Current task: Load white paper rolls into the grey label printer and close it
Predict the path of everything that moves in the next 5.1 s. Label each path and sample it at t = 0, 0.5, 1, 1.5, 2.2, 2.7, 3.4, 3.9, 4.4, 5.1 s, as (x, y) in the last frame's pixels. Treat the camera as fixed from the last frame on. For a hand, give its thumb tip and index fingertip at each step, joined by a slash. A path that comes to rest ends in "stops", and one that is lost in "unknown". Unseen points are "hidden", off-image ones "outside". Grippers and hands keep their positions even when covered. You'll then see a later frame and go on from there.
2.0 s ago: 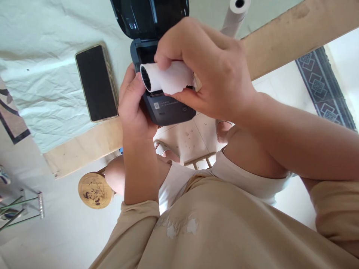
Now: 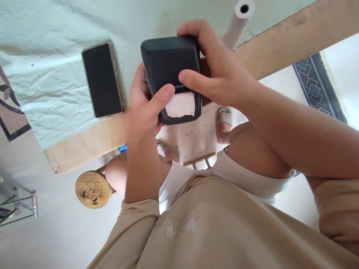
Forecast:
grey label printer: (173, 80) (172, 75) (169, 77) (169, 78) (176, 81) (179, 84) (163, 76) stops
white paper roll with wide black core: (180, 103) (178, 103) (173, 103) (174, 104) (177, 77) (184, 87) (204, 47) (203, 55) (200, 65) (200, 65)
white paper roll with narrow core: (238, 22) (238, 22) (238, 22) (238, 22) (238, 22) (238, 22) (238, 22) (238, 22) (238, 22) (232, 33)
left hand: (172, 82)/(166, 67) (135, 60)/(158, 43) (130, 60)/(160, 61) (129, 57)/(160, 68) (151, 64)/(170, 68) (155, 71)/(174, 68) (135, 61)/(157, 66) (131, 61)/(155, 61) (133, 62)/(153, 69) (135, 60)/(152, 76)
right hand: (180, 76)/(176, 39) (181, 76)/(178, 29) (181, 76)/(178, 30) (181, 91)/(180, 26) (193, 78)/(181, 69) (196, 96)/(182, 68) (194, 65)/(196, 53) (208, 77)/(195, 43) (235, 44)/(225, 16) (234, 50)/(218, 20)

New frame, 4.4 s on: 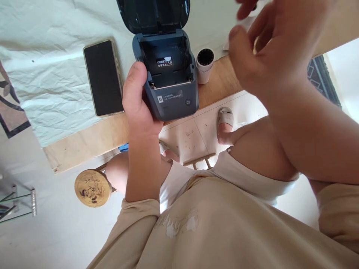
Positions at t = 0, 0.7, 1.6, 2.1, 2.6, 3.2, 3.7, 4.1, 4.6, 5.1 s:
white paper roll with narrow core: (242, 27) (238, 32) (233, 20) (230, 29) (227, 33) (227, 33) (226, 33) (225, 35) (223, 38) (220, 41)
left hand: (138, 60)/(157, 67) (139, 58)/(156, 74) unknown
right hand: (242, 44)/(232, 14) (239, 50)/(223, 18) (240, 40)/(220, 4) (234, 48)/(217, 21) (236, 51)/(217, 24) (235, 50)/(216, 25) (235, 51)/(215, 23) (234, 53)/(213, 27) (233, 55)/(211, 30) (228, 59)/(207, 38)

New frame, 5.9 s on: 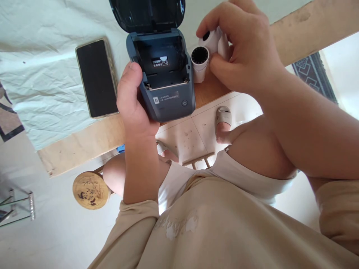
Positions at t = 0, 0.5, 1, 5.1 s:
left hand: (109, 53)/(149, 73) (126, 58)/(150, 72) (118, 50)/(152, 74) (114, 44)/(151, 73)
right hand: (217, 57)/(200, 39) (217, 59)/(198, 39) (216, 59)/(198, 39) (221, 56)/(205, 11)

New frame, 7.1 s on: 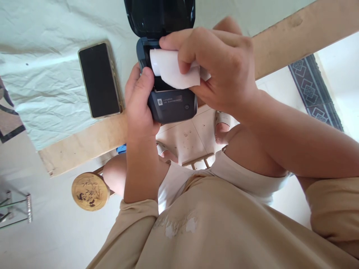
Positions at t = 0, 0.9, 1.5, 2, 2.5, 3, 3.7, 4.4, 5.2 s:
white paper roll with narrow core: (173, 64) (171, 69) (168, 82) (168, 81) (170, 81) (172, 83) (180, 105) stops
left hand: (143, 61)/(159, 65) (146, 64)/(159, 66) (147, 66)/(156, 69) (170, 92)/(142, 43) (169, 96)/(143, 43) (174, 95)/(146, 41) (173, 93)/(145, 43) (167, 97)/(147, 47) (135, 66)/(145, 41)
right hand: (188, 61)/(187, 68) (184, 70)/(177, 69) (187, 87)/(180, 90) (181, 90)/(179, 78) (197, 51)/outside (197, 55)/outside (198, 63)/(184, 46) (181, 79)/(170, 46) (189, 73)/(172, 44)

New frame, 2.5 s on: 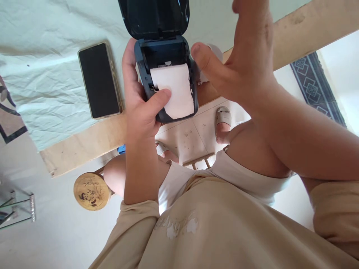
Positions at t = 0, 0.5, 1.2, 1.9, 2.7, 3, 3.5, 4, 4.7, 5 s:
white paper roll with narrow core: (170, 81) (171, 82) (179, 105) (179, 105) (179, 104) (176, 104) (173, 106) (171, 74) (175, 77) (205, 51)
left hand: (169, 96)/(142, 43) (173, 95)/(145, 40) (172, 93)/(144, 43) (166, 97)/(146, 47) (134, 66)/(144, 40) (133, 67)/(139, 42) (130, 69)/(129, 41) (145, 71)/(145, 44) (148, 75)/(152, 45) (147, 76)/(150, 43)
right hand: (197, 50)/outside (197, 54)/outside (197, 62)/(183, 45) (180, 78)/(169, 45) (189, 73)/(172, 43) (187, 81)/(171, 41) (184, 95)/(170, 36) (226, 11)/(189, 16) (190, 78)/(170, 54) unknown

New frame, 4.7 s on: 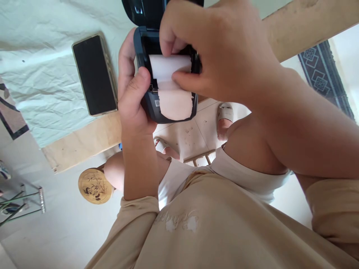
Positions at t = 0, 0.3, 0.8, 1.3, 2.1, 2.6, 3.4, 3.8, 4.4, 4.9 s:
white paper roll with wide black core: (203, 59) (203, 59) (203, 59) (203, 59) (188, 55) (175, 50) (161, 75) (168, 77) (175, 102) (173, 102)
white paper roll with narrow core: (171, 70) (203, 41) outside outside stops
left hand: (141, 69)/(144, 34) (140, 69)/(142, 31) (141, 69)/(139, 32) (141, 68)/(143, 33) (143, 69)/(141, 32) (142, 65)/(143, 35) (158, 86)/(141, 35) (161, 90)/(143, 35) (157, 97)/(139, 37) (156, 80)/(149, 49)

